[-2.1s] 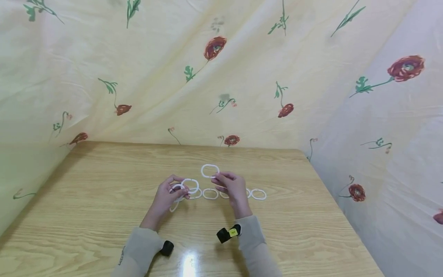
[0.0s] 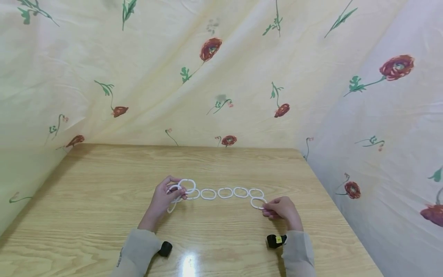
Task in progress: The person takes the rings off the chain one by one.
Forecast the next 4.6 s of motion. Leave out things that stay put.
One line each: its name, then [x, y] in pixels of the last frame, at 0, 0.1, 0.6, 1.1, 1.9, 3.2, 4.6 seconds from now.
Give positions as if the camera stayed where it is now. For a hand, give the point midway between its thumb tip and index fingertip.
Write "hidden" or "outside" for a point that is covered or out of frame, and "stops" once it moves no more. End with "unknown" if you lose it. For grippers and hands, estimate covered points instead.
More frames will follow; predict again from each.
white plastic ring: [187, 185] [187, 185] [186, 185] [190, 187] [193, 189] [204, 189] [207, 194]
white plastic ring: [175, 191] [175, 191] [174, 191] [177, 192] [180, 193] [189, 196] [199, 198]
white plastic ring: [172, 206] [172, 206] [171, 206] [173, 207] [176, 208] [181, 212] [188, 203]
left hand: [191, 186] [191, 186] [190, 185] [193, 187] [197, 189] [205, 192] [204, 195]
right hand: [271, 208] [271, 208] [271, 209] [269, 205] [218, 193] [217, 186] [219, 189]

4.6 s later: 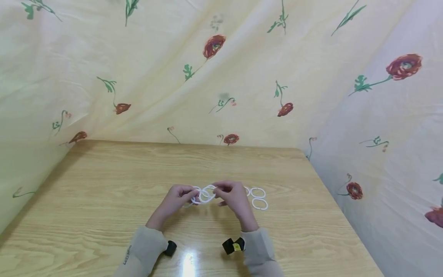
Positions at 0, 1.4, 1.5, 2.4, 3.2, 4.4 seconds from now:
white plastic ring: [208, 192] [207, 193] [208, 193] [212, 192] [229, 191] [241, 201]
right hand: [221, 188] [217, 191] [217, 190] [224, 188] [244, 189] [255, 200]

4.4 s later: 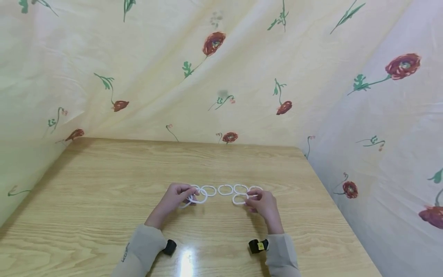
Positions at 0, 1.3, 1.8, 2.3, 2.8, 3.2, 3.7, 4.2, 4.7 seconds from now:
white plastic ring: [199, 196] [203, 195] [206, 197] [211, 192] [215, 191] [216, 193] [214, 195] stops
white plastic ring: [186, 202] [191, 201] [193, 201] [195, 193] [201, 188] [202, 189] [203, 191] stops
right hand: [254, 199] [239, 196] [220, 198] [226, 191] [230, 189] [229, 189] [227, 190] stops

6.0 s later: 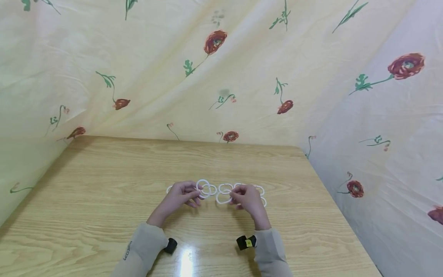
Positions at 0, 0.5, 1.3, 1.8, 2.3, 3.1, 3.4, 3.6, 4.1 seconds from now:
white plastic ring: [203, 188] [203, 189] [203, 190] [202, 190] [204, 192] [207, 199] [207, 200] stops
left hand: [209, 191] [209, 194] [209, 195] [209, 195] [210, 200] [214, 203] [215, 204] [215, 205] [214, 209]
right hand: [238, 194] [239, 197] [241, 197] [226, 196] [229, 195] [235, 194] stops

